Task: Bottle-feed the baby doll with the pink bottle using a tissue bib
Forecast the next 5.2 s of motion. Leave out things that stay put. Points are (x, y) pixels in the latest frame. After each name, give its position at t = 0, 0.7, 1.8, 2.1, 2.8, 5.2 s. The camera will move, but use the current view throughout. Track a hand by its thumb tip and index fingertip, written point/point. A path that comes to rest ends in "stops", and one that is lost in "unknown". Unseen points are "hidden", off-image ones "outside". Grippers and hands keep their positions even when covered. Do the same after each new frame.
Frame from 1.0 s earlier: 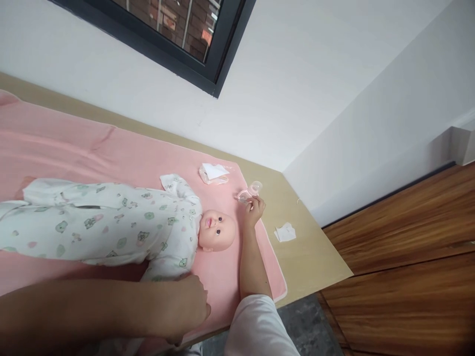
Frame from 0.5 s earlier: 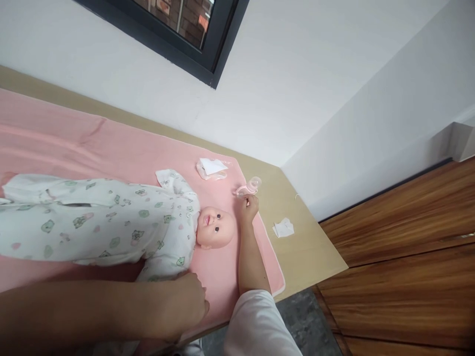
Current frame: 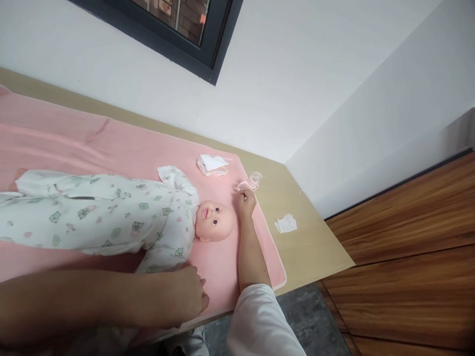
pink baby bottle: (245, 187) (247, 184) (196, 183) (186, 184) (182, 190) hidden
clear bottle cap: (255, 178) (256, 178) (217, 171) (207, 175) (206, 183) (248, 193)
left hand: (183, 316)/(194, 305) (228, 277)/(229, 276) (199, 195)/(207, 164) (182, 191)/(202, 163) (177, 193)/(193, 178) unknown
right hand: (243, 195)/(238, 194) (250, 178)/(264, 175) (201, 191)/(214, 150) (188, 194)/(205, 153) (192, 193)/(194, 164) (245, 189)/(253, 187)

